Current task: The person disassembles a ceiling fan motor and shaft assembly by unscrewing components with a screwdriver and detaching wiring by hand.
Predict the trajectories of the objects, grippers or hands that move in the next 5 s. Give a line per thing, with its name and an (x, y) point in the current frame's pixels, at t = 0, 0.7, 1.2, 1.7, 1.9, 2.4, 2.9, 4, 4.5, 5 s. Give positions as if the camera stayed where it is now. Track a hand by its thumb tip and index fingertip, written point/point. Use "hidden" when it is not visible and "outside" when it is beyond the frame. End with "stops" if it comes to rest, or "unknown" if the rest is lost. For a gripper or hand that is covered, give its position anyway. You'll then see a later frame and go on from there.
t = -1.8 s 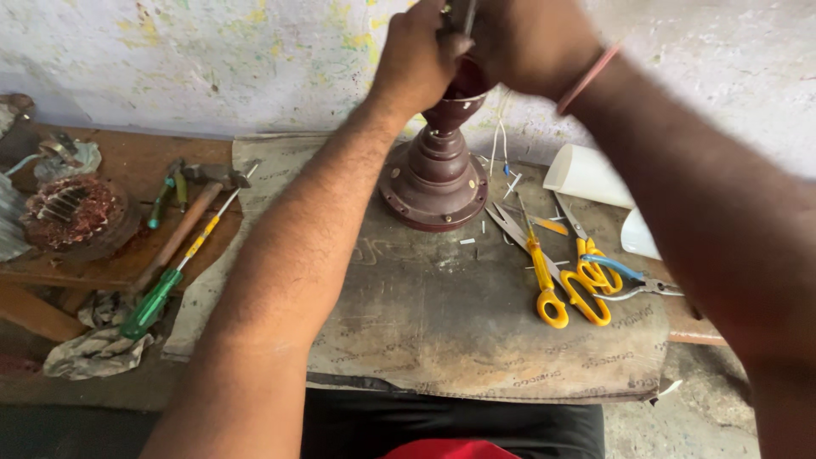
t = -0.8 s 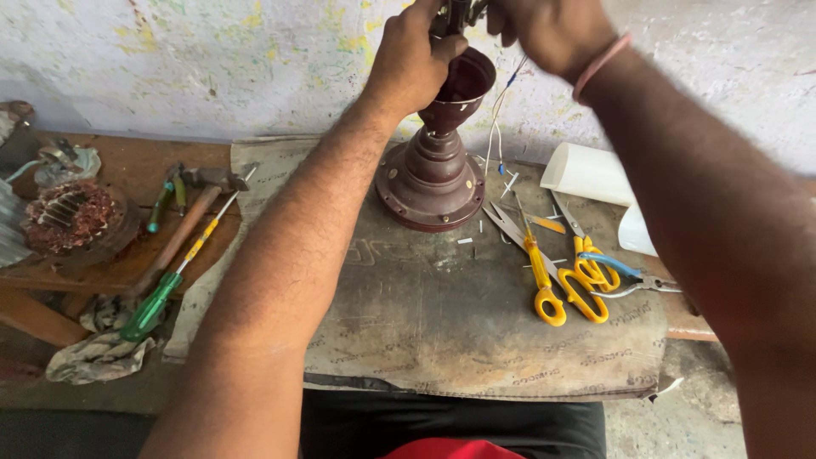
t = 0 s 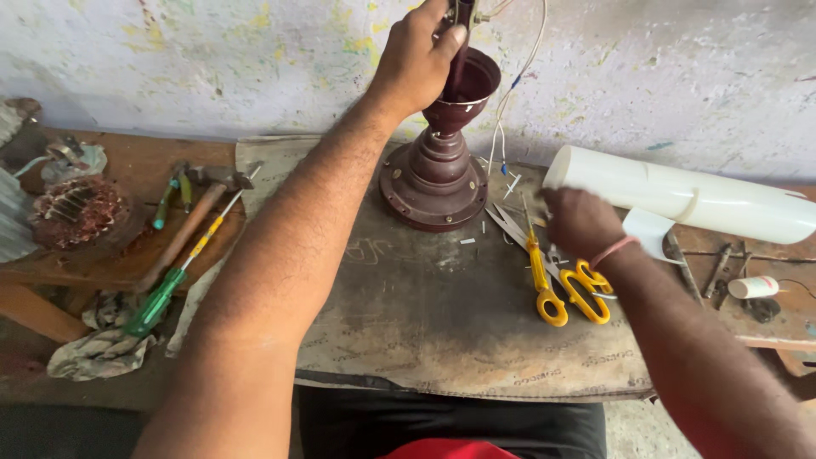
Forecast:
metal shackle bracket with bolt: (463, 13) (460, 8) (459, 4) outside outside (463, 1) (458, 12) (460, 46) stops
small steel wrench: (552, 255) (571, 243) stops
left hand: (459, 31)/(455, 7) (445, 13)/(443, 16) (442, 6)/(446, 0) (441, 3)/(437, 10) outside/(445, 7) (437, 3)/(435, 8) (435, 12)/(434, 20) outside/(447, 16) outside/(446, 22) outside/(442, 12)
right hand: (545, 211)/(538, 194) (475, 22)/(479, 25) (476, 17)/(478, 30) (483, 10)/(480, 25) (473, 21)/(478, 15) (477, 21)/(481, 24) (479, 17)/(480, 33) (494, 8)/(490, 31) (480, 28)/(488, 19) (480, 20)/(484, 20)

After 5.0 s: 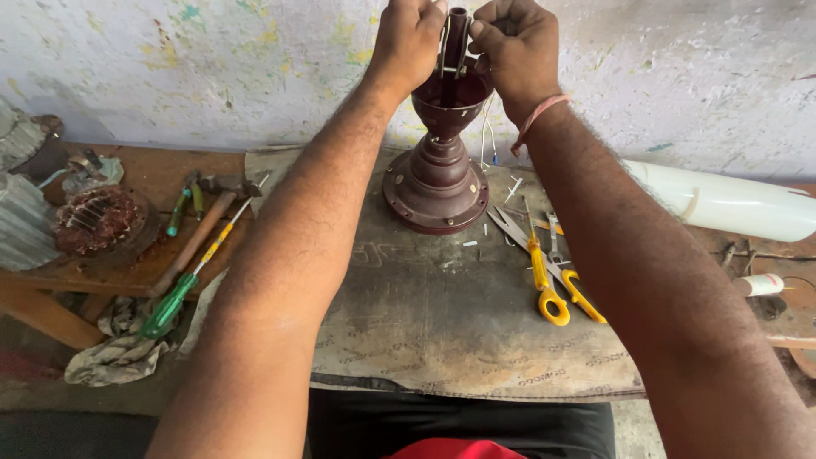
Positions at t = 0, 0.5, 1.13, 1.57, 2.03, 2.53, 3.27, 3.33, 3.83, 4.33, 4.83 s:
metal shackle bracket with bolt: (454, 48) (458, 54) (429, 23) (453, 143) (474, 247) (460, 253) stops
white fan wires with blue tape: (488, 128) (488, 128) (488, 128) (488, 128) (488, 128) (488, 128) (488, 128) (488, 128) (484, 83) (470, 108) (469, 91)
left hand: (439, 1)/(436, 19) (457, 32)/(457, 18) (432, 21)/(423, 17) unknown
right hand: (473, 25)/(477, 25) (489, 51)/(493, 32) (506, 224)/(508, 223) (501, 227)/(503, 224) (503, 236)/(504, 231) (505, 235)/(505, 230) (516, 203)/(523, 200) (526, 182)/(537, 175) (511, 48)/(502, 25) (476, 105)/(473, 85) (476, 111)/(474, 104)

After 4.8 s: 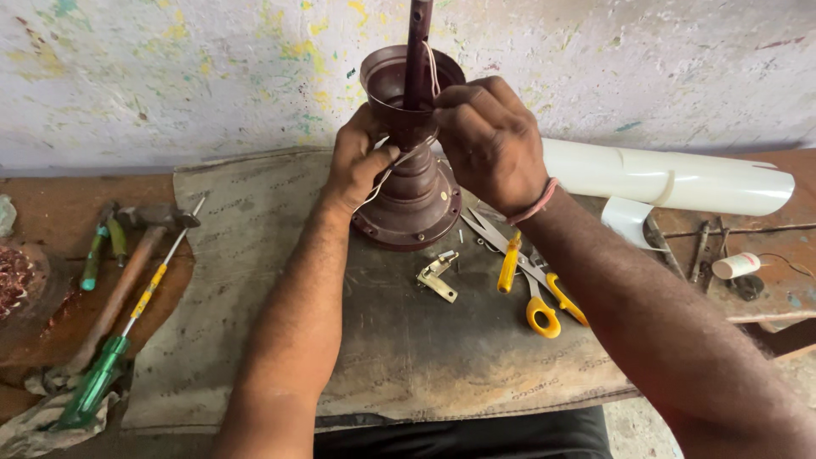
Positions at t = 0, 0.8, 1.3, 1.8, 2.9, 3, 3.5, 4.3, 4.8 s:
maroon ceiling fan motor and shaft assembly: (409, 161) (420, 186) stops
white fan wires with blue tape: (433, 102) (436, 105) (428, 107) (454, 145) (464, 96) (467, 93) (465, 95) (465, 174) (474, 170)
left hand: (396, 150)/(401, 105) (436, 119)/(420, 124) (340, 59)/(359, 78) (424, 121)/(420, 105) (413, 63)/(419, 77) (408, 63)/(413, 76) (394, 87)/(397, 95) (444, 149)/(455, 123) (439, 152)/(459, 147)
right hand: (443, 121)/(440, 115) (444, 115)/(448, 107) (493, 56)/(498, 59) (465, 141)/(455, 146) (468, 35)/(483, 42) (473, 27)/(482, 21) (498, 4)/(497, 13) (486, 127)/(487, 137) (490, 98)/(484, 105)

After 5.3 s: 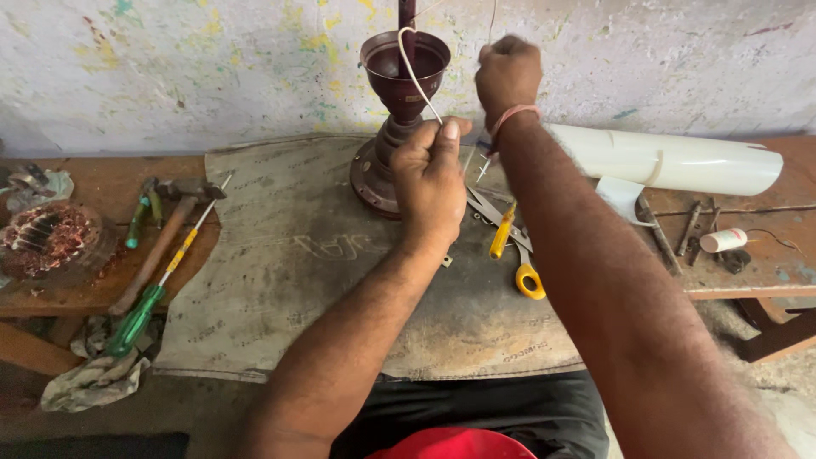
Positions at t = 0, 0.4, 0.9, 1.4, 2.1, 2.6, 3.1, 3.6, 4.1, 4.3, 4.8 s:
white fan wires with blue tape: (439, 120) (396, 137) (389, 127) (471, 78) (428, 114) (418, 128) (428, 68) (425, 79) (434, 41) (434, 40) (419, 34)
left hand: (449, 124)/(468, 128) (408, 167)/(403, 147) (355, 249)/(358, 216) (393, 163)/(374, 112) (422, 79)/(424, 96) (416, 92)/(420, 98) (422, 40)/(415, 9) (428, 20)/(397, 6) (424, 43)/(396, 27) (408, 47)/(386, 3) (408, 48)/(393, 49)
right hand: (492, 43)/(490, 50) (504, 96)/(510, 73) (546, 180)/(523, 158) (467, 113)/(490, 122) (446, 143)/(443, 131) (433, 161)/(433, 152) (462, 52)/(465, 43) (439, 141)/(437, 137) (466, 43)/(465, 53) (458, 53)/(460, 57) (445, 49)/(448, 58)

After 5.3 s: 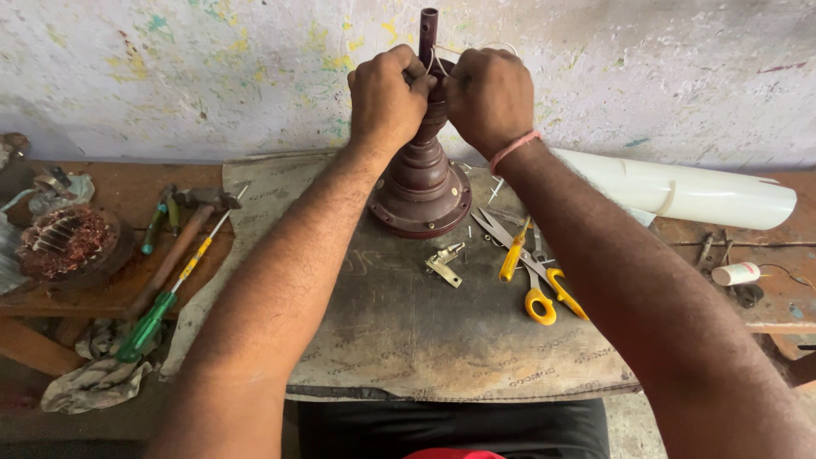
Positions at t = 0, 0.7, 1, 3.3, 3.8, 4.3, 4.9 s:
white fan wires with blue tape: (437, 64) (423, 93) (419, 95) (415, 98) (390, 91) (391, 109) (391, 135)
left hand: (431, 79)/(419, 78) (420, 30)/(430, 6) (438, 25)/(430, 7) unknown
right hand: (455, 79)/(462, 85) (444, 58)/(456, 54) (438, 62)/(452, 56) (443, 62)/(442, 50) (440, 56)/(450, 56) (430, 87)/(430, 53) (398, 136)/(387, 125)

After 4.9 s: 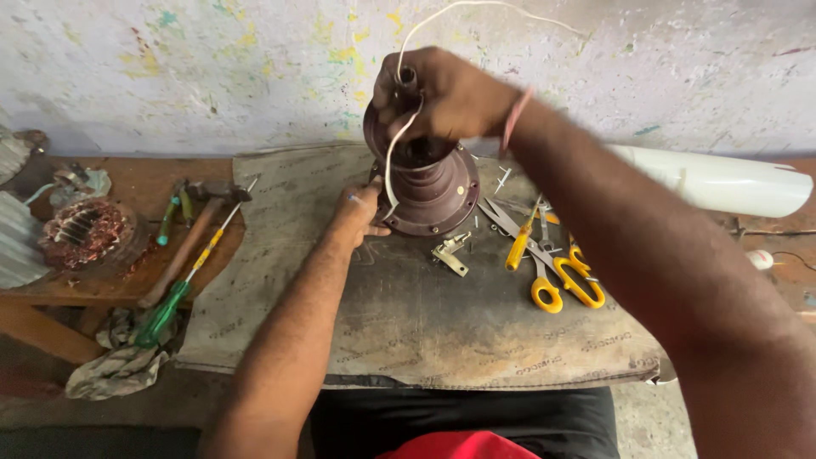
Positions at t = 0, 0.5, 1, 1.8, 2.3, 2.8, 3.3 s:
maroon ceiling fan motor and shaft assembly: (422, 159) (438, 177) (376, 166) (386, 176) stops
white fan wires with blue tape: (400, 130) (404, 234) (492, 224) (496, 230) (510, 228) (518, 217) (519, 212)
left hand: (383, 179)/(389, 194) (401, 138)/(397, 153) (325, 129)/(302, 141) (326, 157)/(295, 155) (402, 178)/(389, 149) (469, 218)/(469, 199) (468, 217)/(468, 203)
right hand: (407, 131)/(396, 120) (434, 276)/(414, 275) (489, 216)/(456, 210) (526, 226)/(519, 218) (498, 234)/(497, 226) (509, 223)/(498, 222) (512, 219)/(509, 224)

